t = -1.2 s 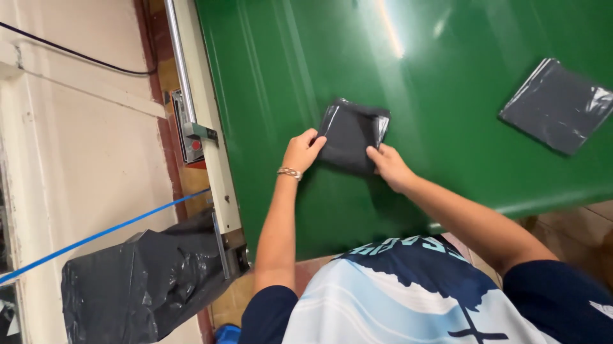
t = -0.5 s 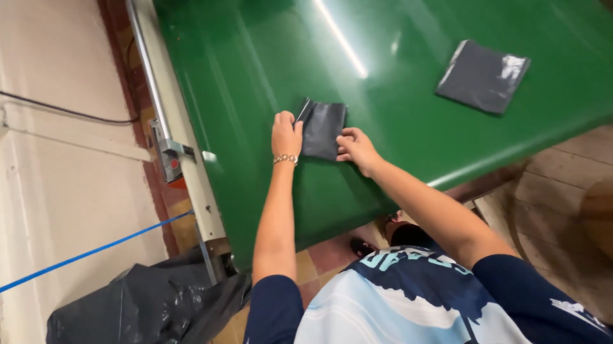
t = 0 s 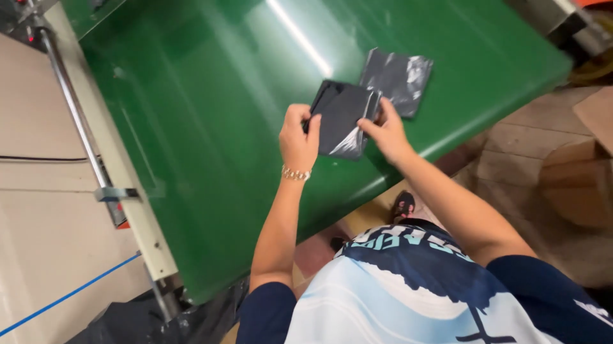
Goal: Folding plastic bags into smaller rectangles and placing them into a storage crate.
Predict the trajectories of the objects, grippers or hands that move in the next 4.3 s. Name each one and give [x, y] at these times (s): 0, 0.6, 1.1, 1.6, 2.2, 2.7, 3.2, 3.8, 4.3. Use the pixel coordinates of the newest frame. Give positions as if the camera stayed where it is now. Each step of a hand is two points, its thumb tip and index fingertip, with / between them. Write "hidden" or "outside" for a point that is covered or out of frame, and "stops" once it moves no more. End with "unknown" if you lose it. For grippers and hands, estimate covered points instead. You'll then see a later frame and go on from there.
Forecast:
folded black plastic bag: [342, 118] [391, 85] [402, 80] [602, 156] outside outside outside outside outside
left hand: [316, 114]/[307, 116] [369, 73]/[357, 75] [386, 67]/[377, 60] outside outside outside outside outside outside
right hand: [356, 119]/[366, 100] [413, 81]/[421, 74] [416, 78]/[443, 43] outside outside outside outside outside outside

